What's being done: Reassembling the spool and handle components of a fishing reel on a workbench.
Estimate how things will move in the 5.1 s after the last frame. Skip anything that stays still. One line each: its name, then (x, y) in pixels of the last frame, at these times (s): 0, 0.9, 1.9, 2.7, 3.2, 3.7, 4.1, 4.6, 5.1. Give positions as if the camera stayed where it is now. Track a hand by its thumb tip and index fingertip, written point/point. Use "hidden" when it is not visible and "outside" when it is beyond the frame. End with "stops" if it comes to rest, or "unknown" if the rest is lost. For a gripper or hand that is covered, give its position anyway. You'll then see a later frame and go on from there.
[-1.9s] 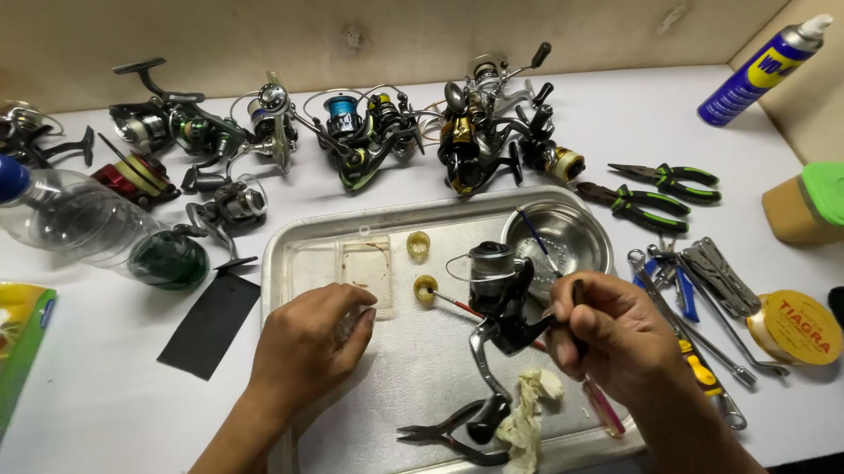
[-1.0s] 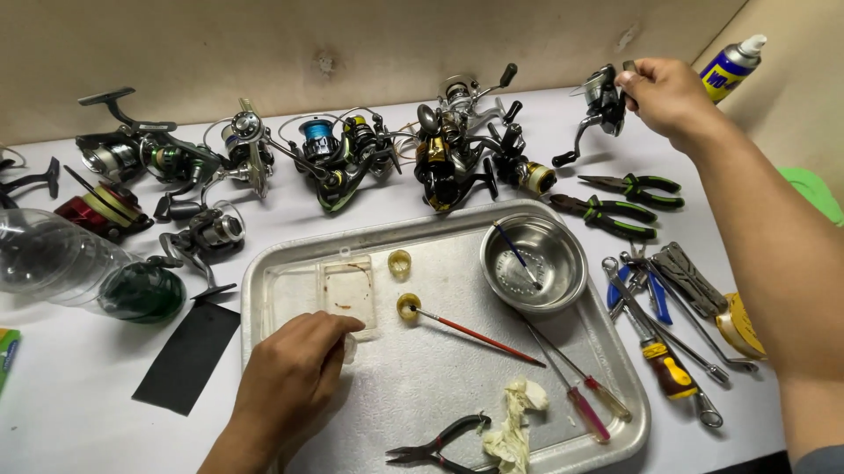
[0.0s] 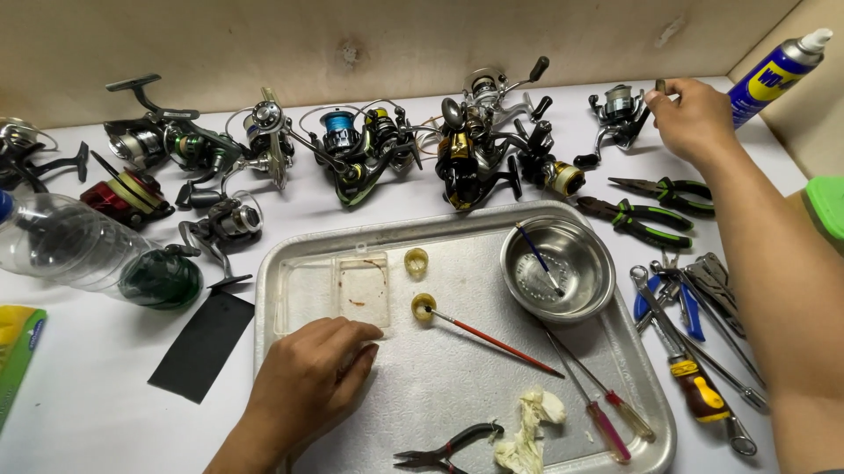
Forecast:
black and gold spinning reel with pale line: (547, 170) (547, 170) (575, 155) (675, 159) (532, 264) (510, 306) (509, 334) (487, 348) (474, 361)
crumpled white tissue: hidden hidden hidden (388, 348) (371, 341) stops
left hand: (372, 349)/(375, 339) (371, 352)/(376, 341) (372, 354)/(383, 323) (379, 382)/(394, 353) unknown
right hand: (651, 89)/(653, 109) (571, 123)/(543, 116) (580, 109)/(589, 125) (752, 90)/(782, 129) (544, 257)/(568, 276) (519, 371)/(539, 350) (517, 458)/(545, 420) (518, 416)/(513, 339) (519, 473)/(545, 438)

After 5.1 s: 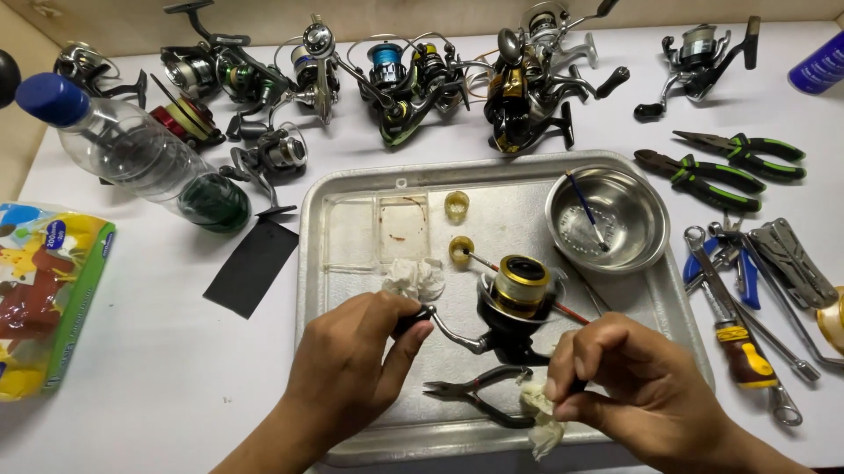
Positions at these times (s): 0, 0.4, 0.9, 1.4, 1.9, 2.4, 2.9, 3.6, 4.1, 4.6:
black and gold spinning reel with pale line: (514, 307) (501, 306) (518, 294) (513, 304) (460, 316) (482, 326) (504, 378) (503, 338) (469, 313) (470, 312)
left hand: (427, 332)/(413, 317) (457, 400)/(450, 380) (440, 396)/(426, 384) (443, 391)/(441, 390) (450, 331)/(491, 295) (460, 364)/(446, 322) (468, 354)/(467, 351) (484, 354)/(481, 306) (452, 337)/(441, 287) (447, 333)/(436, 287)
right hand: (556, 410)/(588, 380) (539, 396)/(560, 399) (540, 403)/(575, 382) (540, 410)/(572, 390) (555, 348)/(546, 348) (514, 303)/(502, 286) (489, 320)/(475, 321) (539, 283)/(524, 283) (518, 301)/(505, 295) (523, 320)/(509, 294)

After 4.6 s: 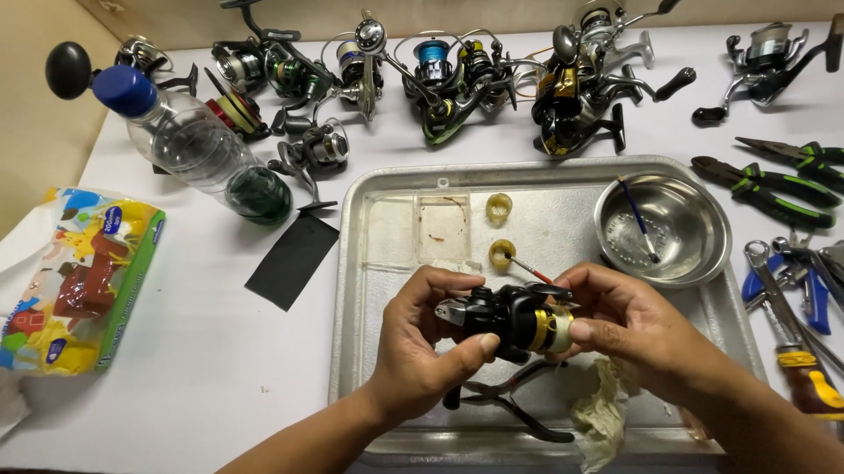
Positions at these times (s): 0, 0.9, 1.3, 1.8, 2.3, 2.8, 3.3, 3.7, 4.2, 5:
black and gold spinning reel with pale line: (514, 319) (514, 336) (503, 330) (501, 337) (498, 354) (494, 337) (500, 338) (497, 331) (502, 324) (510, 327)
left hand: (492, 338)/(481, 290) (525, 364)/(522, 314) (516, 356)/(505, 305) (510, 355)/(513, 317) (523, 377)/(505, 331) (498, 358)/(494, 314) (496, 346)/(507, 313) (510, 359)/(502, 311) (492, 322)/(505, 319) (484, 313)/(510, 338)
right hand: (570, 330)/(553, 302) (563, 359)/(568, 318) (561, 328)/(563, 334) (582, 340)/(566, 337) (558, 347)/(566, 367) (558, 345)/(557, 333) (568, 344)/(569, 339) (557, 325)/(556, 334) (563, 316)/(558, 313) (568, 328)/(563, 314)

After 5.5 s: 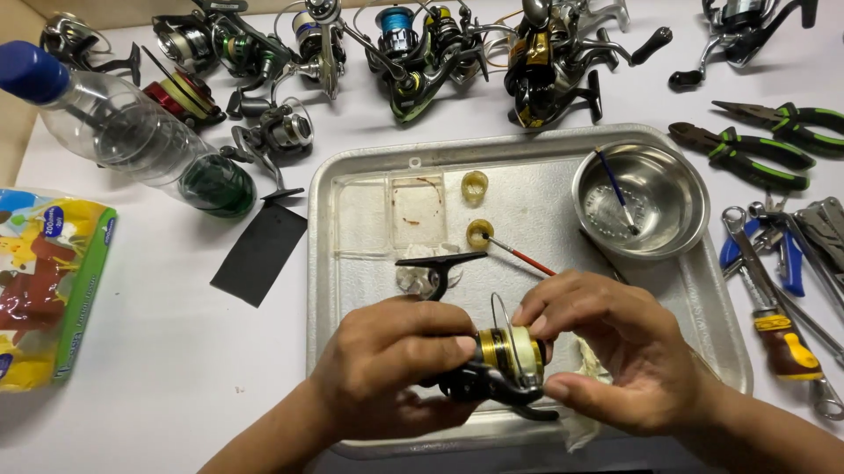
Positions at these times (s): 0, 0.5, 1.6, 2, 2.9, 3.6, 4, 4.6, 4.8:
black and gold spinning reel with pale line: (485, 361) (487, 339) (483, 335) (477, 328) (477, 329) (480, 338) (481, 327) (478, 333) (475, 323)
left hand: (478, 401)/(467, 348) (481, 354)/(452, 377) (490, 367)/(471, 335) (501, 360)/(459, 316) (486, 369)/(447, 333) (488, 372)/(452, 341) (463, 337)/(444, 345) (486, 364)/(448, 340) (475, 339)/(446, 337)
right hand: (550, 384)/(539, 334) (528, 359)/(520, 313) (535, 332)/(513, 305) (533, 314)/(525, 306) (533, 333)/(535, 329) (550, 341)/(535, 333) (524, 323)/(521, 327) (548, 318)/(532, 329) (532, 314)/(528, 312)

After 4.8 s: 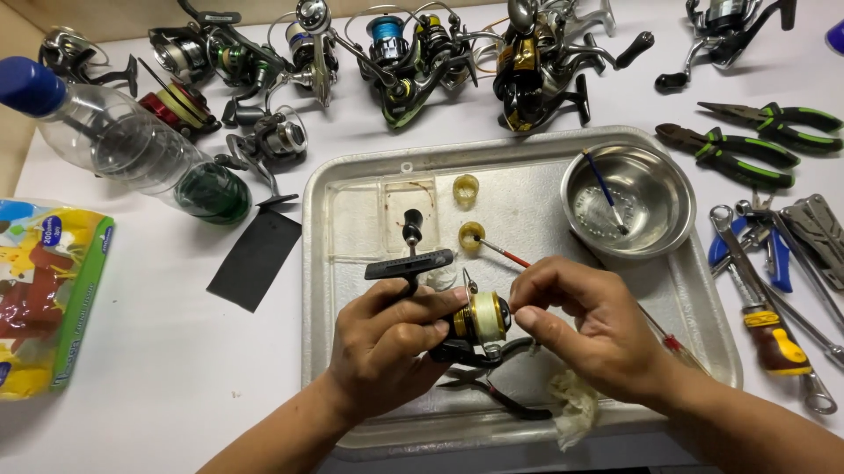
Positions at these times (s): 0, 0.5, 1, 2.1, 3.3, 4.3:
black and gold spinning reel with pale line: (463, 324) (466, 327) (468, 326) (472, 329) (466, 332) (474, 341)
left hand: (463, 339)/(434, 338) (461, 340)/(440, 338) (448, 331)/(436, 349) (453, 333)/(428, 359) (463, 346)/(442, 375) (464, 374)/(456, 375)
right hand: (520, 314)/(516, 312) (527, 318)/(513, 317) (513, 319)/(512, 328) (523, 316)/(524, 322) (517, 326)/(517, 317) (514, 317)/(537, 360)

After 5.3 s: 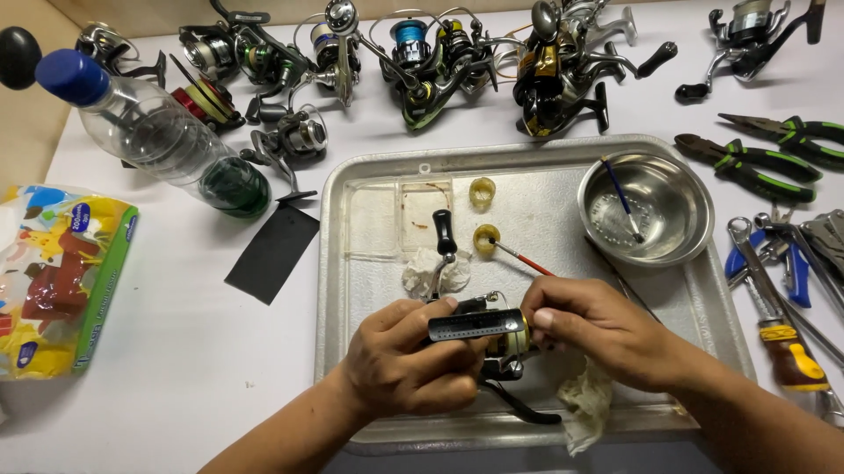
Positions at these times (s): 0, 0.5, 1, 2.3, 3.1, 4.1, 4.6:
black and gold spinning reel with pale line: (484, 337) (486, 336) (479, 330) (477, 324) (484, 327) (486, 330) (478, 320)
left hand: (481, 346)/(459, 376) (481, 346)/(461, 377) (474, 343)/(452, 372) (492, 357)/(454, 319) (480, 342)/(458, 332) (473, 333)/(451, 345) (478, 331)/(451, 323)
right hand: (532, 318)/(532, 338) (525, 321)/(540, 357) (532, 325)/(526, 320) (544, 320)/(535, 312) (536, 326)/(532, 313) (529, 334)/(532, 337) (537, 311)/(541, 327)

